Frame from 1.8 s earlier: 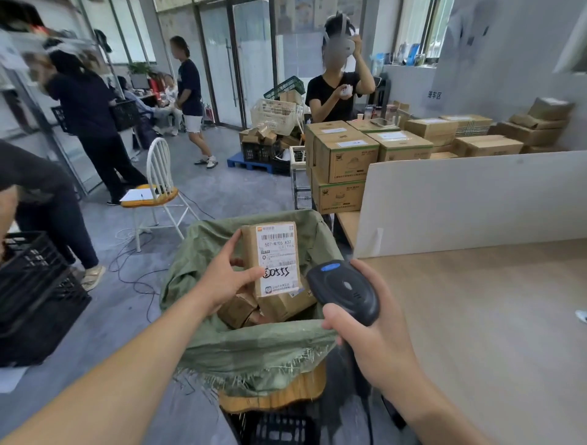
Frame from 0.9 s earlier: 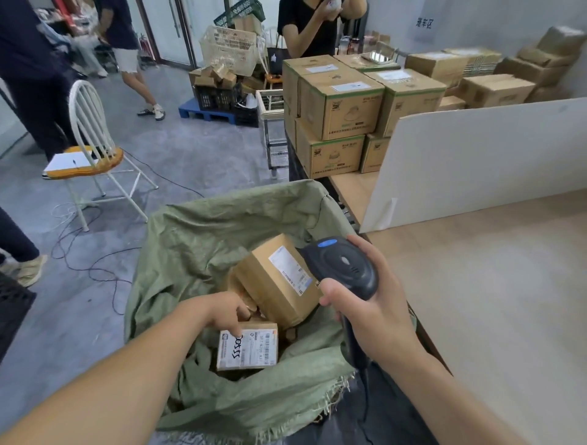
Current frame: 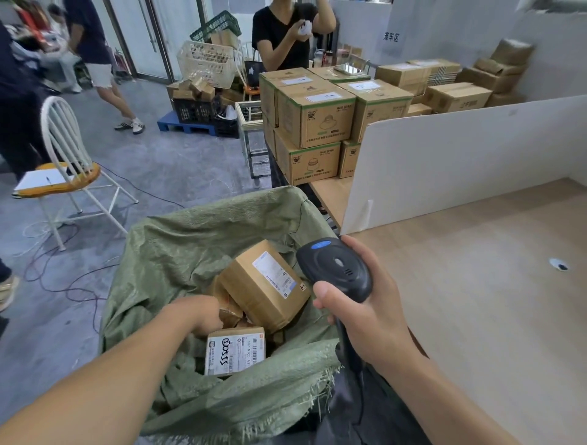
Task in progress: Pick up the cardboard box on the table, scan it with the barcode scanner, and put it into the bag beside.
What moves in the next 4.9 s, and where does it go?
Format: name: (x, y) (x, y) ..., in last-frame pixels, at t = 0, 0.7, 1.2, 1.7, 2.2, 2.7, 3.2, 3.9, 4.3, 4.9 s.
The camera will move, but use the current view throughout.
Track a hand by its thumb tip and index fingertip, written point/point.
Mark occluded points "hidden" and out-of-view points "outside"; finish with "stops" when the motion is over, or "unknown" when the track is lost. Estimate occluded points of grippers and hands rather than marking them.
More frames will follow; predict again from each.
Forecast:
black barcode scanner: (335, 269) outside hidden hidden hidden hidden hidden hidden hidden outside
left hand: (218, 322)/(206, 327) (481, 349)/(442, 311) outside outside outside outside outside outside outside outside
right hand: (312, 291)/(336, 238) outside unknown

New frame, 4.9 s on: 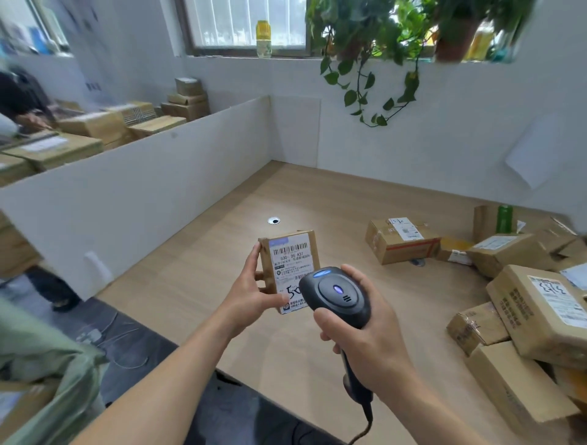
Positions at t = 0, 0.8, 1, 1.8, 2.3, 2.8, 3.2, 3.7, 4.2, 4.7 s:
black barcode scanner: (336, 296) (197, 307) (109, 327) outside outside outside (36, 322) (406, 364) outside outside
small cardboard box marked 5082: (291, 271) (122, 290) (36, 317) outside outside outside outside hidden hidden hidden
left hand: (288, 300)/(263, 241) (138, 321)/(89, 270) (66, 348)/outside outside outside outside outside (269, 286)/(250, 265) (500, 314)/(465, 282) (570, 313)/(515, 306)
right hand: (316, 319)/(333, 274) (180, 347)/(192, 279) (78, 376)/(106, 297) outside outside outside outside/(47, 289) (391, 419)/(400, 315) outside outside

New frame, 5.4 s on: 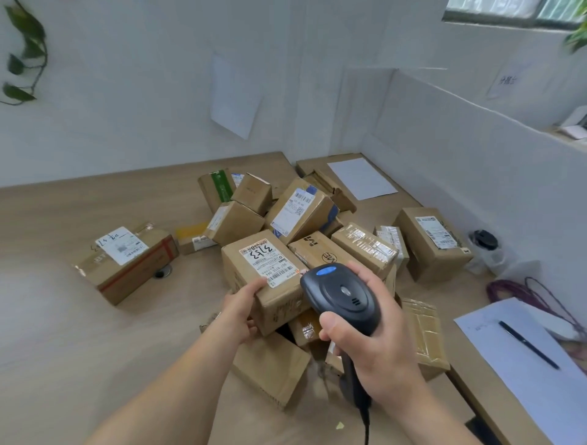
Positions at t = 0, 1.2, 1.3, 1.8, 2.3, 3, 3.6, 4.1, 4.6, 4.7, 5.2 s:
black barcode scanner: (340, 296) outside hidden hidden hidden hidden hidden hidden hidden hidden hidden
cardboard box marked 3753: (266, 275) outside outside hidden hidden hidden hidden hidden hidden hidden hidden
left hand: (269, 278)/(255, 290) outside outside unknown

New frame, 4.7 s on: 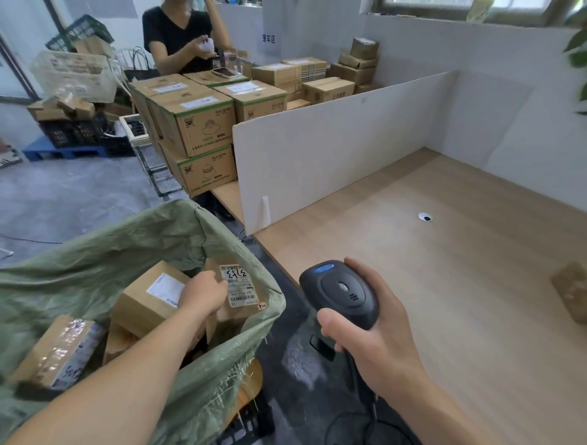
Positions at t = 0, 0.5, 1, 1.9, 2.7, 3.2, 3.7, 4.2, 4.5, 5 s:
black barcode scanner: (339, 293) outside outside outside outside outside outside outside outside outside
cardboard box with BT tape and red stripe: (571, 291) (571, 291) (571, 291) (573, 302) (544, 319) (490, 354) (448, 385) (477, 422) (474, 427) (446, 417)
left hand: (221, 279)/(212, 276) (379, 266)/(360, 239) outside outside outside outside/(570, 326) outside/(518, 377) outside/(524, 407) outside/(533, 440) outside
right hand: (320, 319)/(340, 261) outside outside outside outside outside outside outside outside outside

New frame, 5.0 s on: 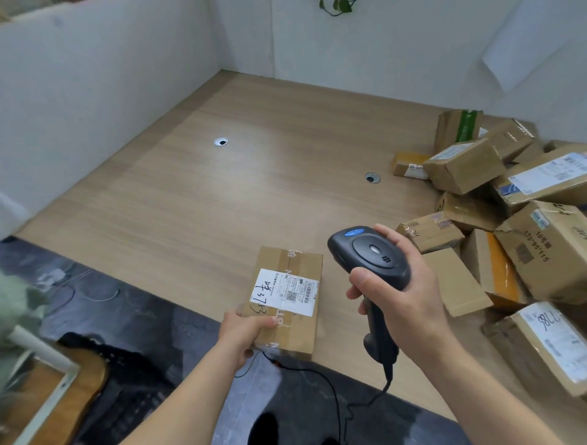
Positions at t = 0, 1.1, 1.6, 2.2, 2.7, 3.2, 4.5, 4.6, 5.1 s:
black barcode scanner: (370, 258) (321, 287) (314, 281) (267, 285) (157, 293) outside outside outside outside
cardboard box with BT tape and red stripe: (285, 300) (231, 250) (205, 235) (97, 257) outside outside outside outside outside
left hand: (280, 323)/(255, 315) (204, 249)/(200, 213) (187, 232)/(186, 191) (125, 240)/(125, 193) (9, 257)/(23, 203) outside outside outside outside
right hand: (354, 279)/(371, 226) (304, 319)/(314, 257) (294, 319)/(306, 247) (248, 336)/(259, 248) (124, 347)/(158, 249) outside outside outside outside

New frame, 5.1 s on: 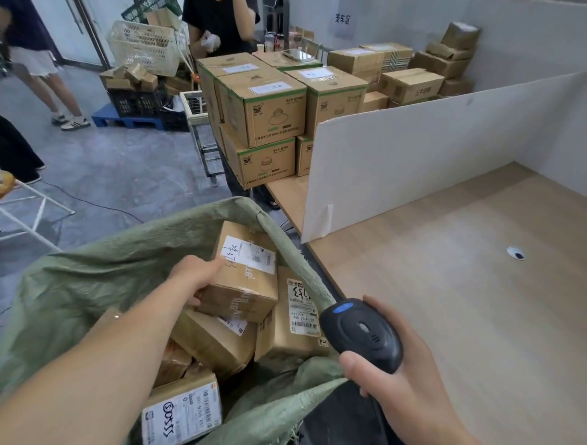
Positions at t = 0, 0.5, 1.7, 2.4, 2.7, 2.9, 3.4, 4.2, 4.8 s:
black barcode scanner: (361, 334) (374, 355) hidden hidden hidden hidden hidden hidden outside
left hand: (223, 255)/(207, 271) (212, 255)/(201, 253) outside outside outside outside outside outside outside
right hand: (343, 378)/(357, 301) (353, 401)/(371, 314) unknown

